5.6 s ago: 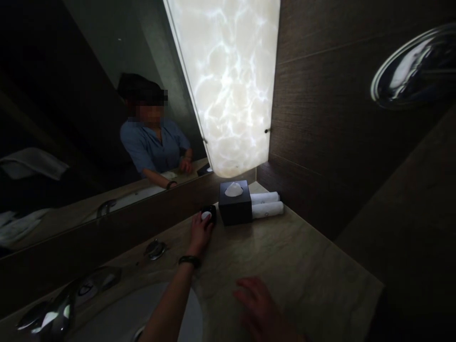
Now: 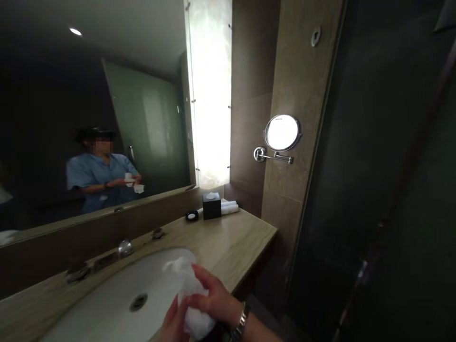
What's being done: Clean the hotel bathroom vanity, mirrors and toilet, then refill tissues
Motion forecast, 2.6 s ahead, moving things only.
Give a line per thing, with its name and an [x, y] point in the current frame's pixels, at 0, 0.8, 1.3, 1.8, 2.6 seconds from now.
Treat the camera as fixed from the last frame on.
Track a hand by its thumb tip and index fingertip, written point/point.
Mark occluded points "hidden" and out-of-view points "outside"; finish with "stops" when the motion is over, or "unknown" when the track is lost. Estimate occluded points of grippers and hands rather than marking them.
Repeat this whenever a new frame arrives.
crumpled white wiping cloth: [192, 299] [265, 135] [280, 144] [280, 141] [282, 113]
left hand: [191, 292]/[188, 287] [251, 207]/[251, 209] unknown
right hand: [183, 305]/[184, 272] [268, 145]/[263, 142] [286, 146]/[279, 144] [285, 143]/[279, 145] [280, 128]/[275, 124]

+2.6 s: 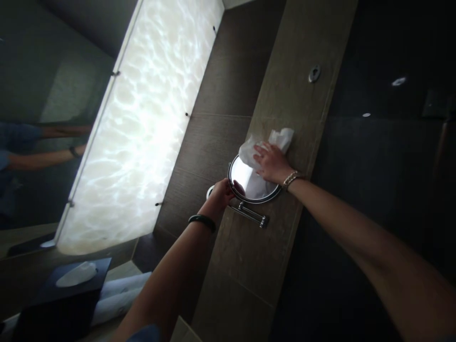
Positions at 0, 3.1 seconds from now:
crumpled white wiping cloth: [265, 149] [260, 195]
left hand: [231, 181]/[233, 181] [242, 209]/[239, 204]
right hand: [258, 170]/[252, 161] [270, 201]/[258, 204]

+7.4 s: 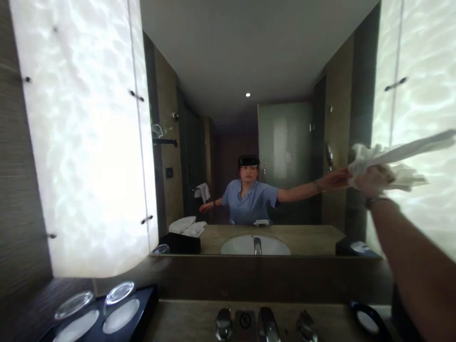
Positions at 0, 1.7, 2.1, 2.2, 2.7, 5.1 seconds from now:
crumpled white wiping cloth: hidden [198, 174] [202, 195] [204, 208] [213, 257] outside

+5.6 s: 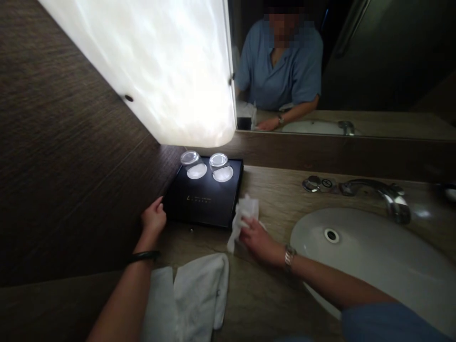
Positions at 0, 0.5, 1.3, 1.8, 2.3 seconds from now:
crumpled white wiping cloth: [252, 227] [253, 202] [250, 248] outside hidden
white hand towel: [201, 294] [201, 294] [201, 294] [208, 308] hidden

